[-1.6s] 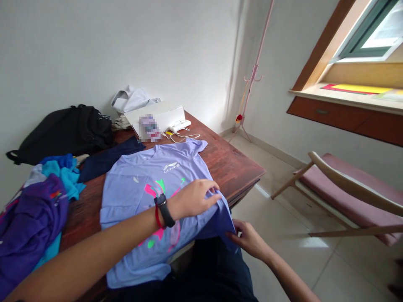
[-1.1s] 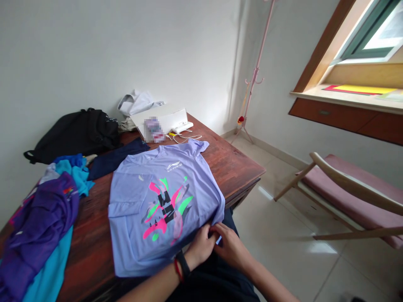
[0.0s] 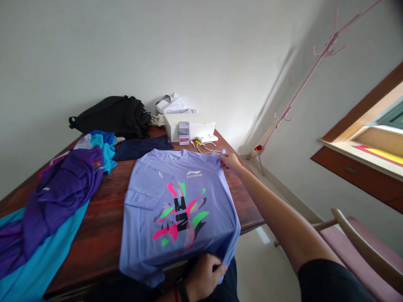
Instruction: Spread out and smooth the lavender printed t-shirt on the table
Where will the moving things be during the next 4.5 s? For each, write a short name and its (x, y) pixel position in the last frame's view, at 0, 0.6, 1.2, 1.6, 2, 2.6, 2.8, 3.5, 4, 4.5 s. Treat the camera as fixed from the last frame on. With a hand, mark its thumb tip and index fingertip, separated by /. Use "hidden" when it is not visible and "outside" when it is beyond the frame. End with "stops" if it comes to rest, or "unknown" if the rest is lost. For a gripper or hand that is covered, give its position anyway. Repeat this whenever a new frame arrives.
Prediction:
left hand: (226, 266)/(220, 280) (222, 262)/(225, 261) (206, 166)/(208, 167) (199, 162)/(205, 158) (211, 180)/(222, 172) (207, 175)/(208, 178) (200, 175)/(209, 175) (220, 221)/(224, 223) (211, 176)/(207, 176) (206, 158)/(202, 154)
right hand: (218, 159)/(221, 161) (201, 162)/(201, 162) (234, 232)/(239, 230) (234, 241)/(238, 241) (238, 241)/(237, 246) (223, 260)/(224, 271) (223, 255)/(228, 261) (234, 242)/(233, 244) (220, 230)/(217, 205) (219, 236)/(214, 206)

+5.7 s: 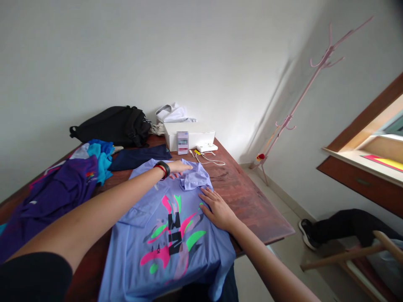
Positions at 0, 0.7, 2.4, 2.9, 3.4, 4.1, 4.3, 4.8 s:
left hand: (194, 170)/(187, 173) (194, 175)/(186, 175) (192, 163)/(190, 161) (196, 175)/(186, 179) (197, 179)/(193, 182) (191, 184)/(192, 175) (192, 180)/(192, 171) (185, 179)/(187, 178)
right hand: (201, 207)/(197, 195) (201, 207)/(198, 196) (202, 208)/(197, 196) (201, 208)/(197, 196) (197, 196)/(199, 197) (194, 191)/(198, 197) stops

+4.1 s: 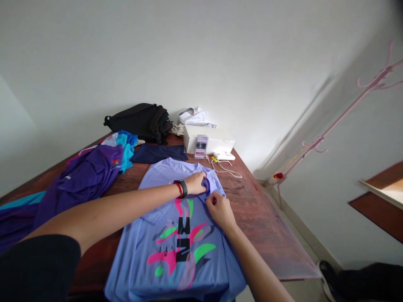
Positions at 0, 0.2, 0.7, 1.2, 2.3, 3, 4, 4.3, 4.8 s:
left hand: (205, 190)/(207, 181) (206, 186)/(208, 177) (200, 184)/(202, 183) (207, 190)/(210, 183) unknown
right hand: (209, 198)/(212, 205) (209, 199)/(212, 206) (209, 198)/(213, 206) (207, 198)/(211, 205) (206, 200)/(210, 207) (223, 193)/(220, 190) (227, 197)/(221, 194) (228, 197)/(222, 193) (226, 196)/(223, 199)

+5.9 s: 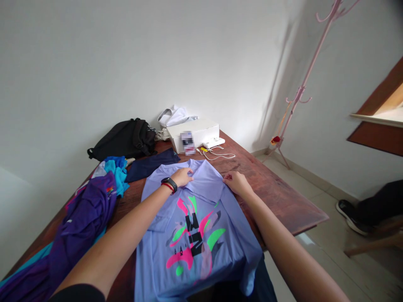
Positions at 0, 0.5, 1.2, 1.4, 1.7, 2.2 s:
left hand: (194, 179)/(193, 173) (225, 185)/(221, 173) (238, 210)/(226, 182) (250, 252)/(251, 220) (247, 270)/(256, 242) (245, 264)/(255, 236)
right hand: (224, 180)/(225, 181) (224, 180)/(225, 182) (224, 181)/(224, 181) (223, 181)/(225, 181) (224, 179)/(225, 180) (264, 285)/(265, 285)

